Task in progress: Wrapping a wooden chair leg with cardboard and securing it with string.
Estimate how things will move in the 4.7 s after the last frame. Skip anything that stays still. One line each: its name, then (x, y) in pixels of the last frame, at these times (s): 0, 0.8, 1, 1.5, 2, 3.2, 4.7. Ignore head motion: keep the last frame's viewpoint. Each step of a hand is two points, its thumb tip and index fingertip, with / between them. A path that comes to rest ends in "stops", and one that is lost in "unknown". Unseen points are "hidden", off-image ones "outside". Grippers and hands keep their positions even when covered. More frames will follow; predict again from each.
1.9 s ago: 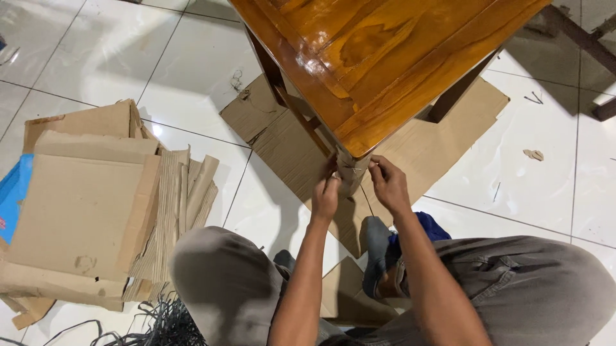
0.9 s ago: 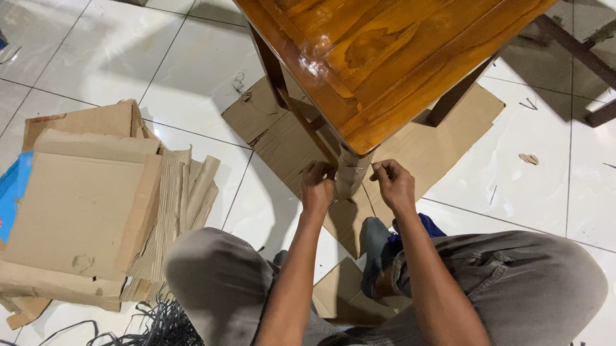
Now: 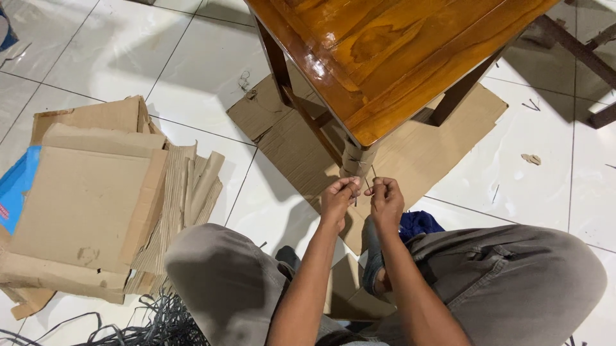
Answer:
black plastic string: (366, 179) (364, 184) (364, 183) (365, 183) (358, 183) stops
right hand: (378, 181)/(373, 183) (365, 186)/(360, 191) (363, 192)/(359, 196) (369, 188)/(368, 187) (352, 182)/(357, 181) stops

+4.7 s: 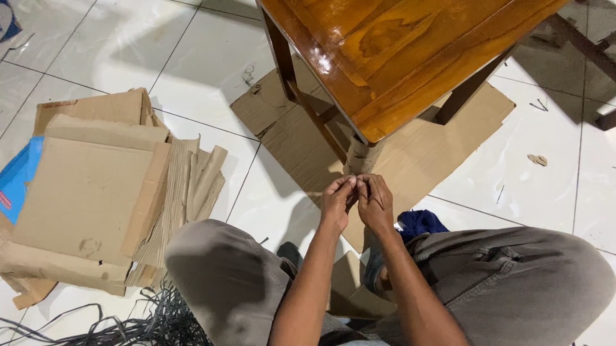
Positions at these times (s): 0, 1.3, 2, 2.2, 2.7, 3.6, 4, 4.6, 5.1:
left hand: (355, 181)/(350, 181) (365, 185)/(364, 185) (343, 171)/(345, 169) (345, 173)/(347, 173) (344, 173)/(345, 175) (352, 175)/(357, 176) stops
right hand: (358, 180)/(358, 181) (376, 169)/(379, 174) (373, 178)/(376, 182) (374, 171)/(379, 175) (369, 178)/(368, 180) (361, 177)/(362, 173) (364, 177)/(363, 176) (367, 174)/(371, 175) (363, 178)/(362, 174)

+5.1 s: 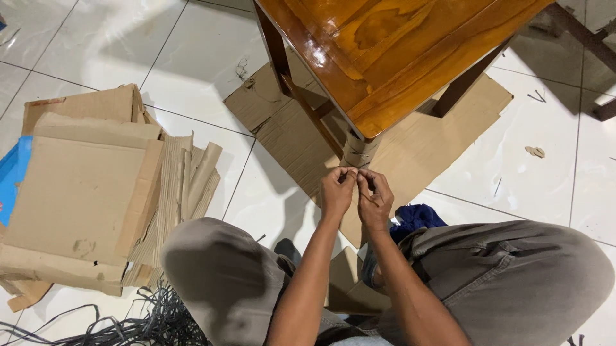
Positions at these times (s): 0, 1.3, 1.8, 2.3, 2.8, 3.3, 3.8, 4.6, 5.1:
right hand: (361, 175)/(360, 171) (359, 175)/(358, 173) (364, 178)/(364, 177) (362, 183)/(362, 184) (356, 192)/(355, 192) (359, 191)/(357, 194) (360, 184)/(361, 182) (354, 190)/(353, 193) (356, 191)/(352, 196)

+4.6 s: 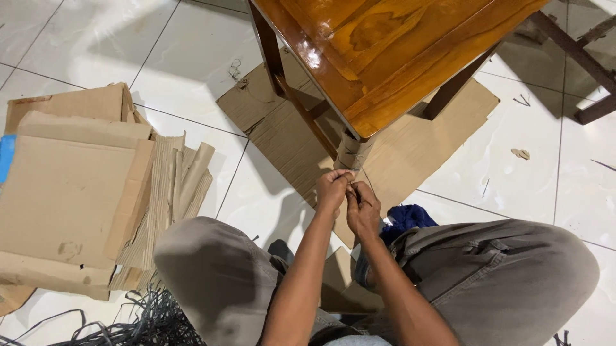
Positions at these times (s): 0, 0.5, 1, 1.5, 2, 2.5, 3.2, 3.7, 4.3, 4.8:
black plastic string: (254, 238) (254, 238) (254, 238) (254, 238) (254, 238) (254, 238) (226, 261) (231, 236) (273, 203) (331, 195)
left hand: (353, 176)/(353, 175) (355, 176)/(354, 175) (352, 175)/(350, 173) (350, 175)/(349, 173) (336, 198)/(336, 195) (314, 214)/(313, 212) (252, 257)/(247, 252) (264, 224)/(259, 218) (261, 190)/(252, 186) (305, 181)/(302, 179)
right hand: (350, 190)/(349, 193) (351, 191)/(347, 196) (348, 191)/(344, 194) (344, 199)/(339, 201) (335, 217)/(336, 218) (318, 231)/(316, 233) (272, 250)/(274, 253) (276, 236)/(274, 234) (298, 203)/(294, 206) (361, 210)/(354, 215)

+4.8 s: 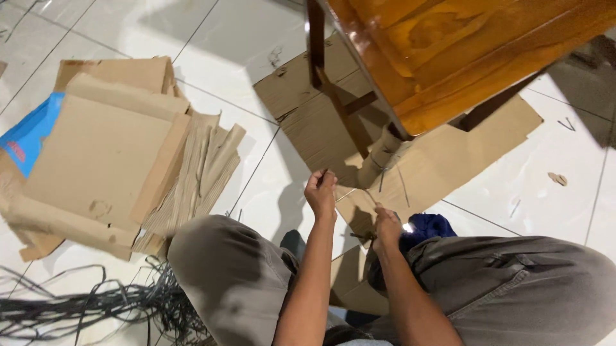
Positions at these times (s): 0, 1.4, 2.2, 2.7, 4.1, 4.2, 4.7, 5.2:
black plastic string: (358, 189) (370, 184) (380, 182) (378, 182) (368, 198) (370, 198) (371, 199) (371, 192)
left hand: (332, 173)/(329, 171) (361, 174)/(357, 173) (351, 184)/(351, 189) (353, 188)/(351, 189) (367, 191)/(362, 189) (368, 191)/(363, 191) (368, 197)/(364, 194) (362, 200)/(362, 196)
right hand: (384, 209)/(376, 213) (390, 170)/(388, 171) (387, 172)/(385, 174) (387, 178)/(384, 180) (371, 203)/(369, 205) (371, 204)/(368, 205) (371, 208)/(369, 206) (370, 190)/(372, 195)

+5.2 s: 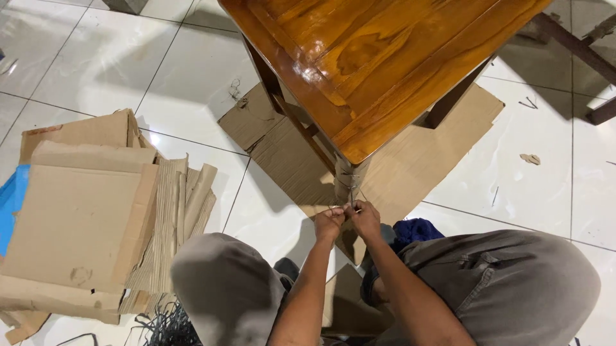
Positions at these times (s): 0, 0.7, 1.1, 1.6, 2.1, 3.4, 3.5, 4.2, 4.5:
left hand: (343, 216)/(342, 211) (340, 205)/(339, 205) (341, 200)/(340, 203) (340, 201)/(338, 202) (344, 208)/(345, 201) (332, 207)/(335, 205) (330, 206)/(333, 205) (330, 212)/(336, 210) (338, 214)/(342, 212)
right hand: (346, 207)/(350, 211) (348, 211)/(349, 210) (349, 210)/(348, 209) (349, 204)/(352, 209) (349, 207)/(348, 204) (363, 200)/(365, 204) stops

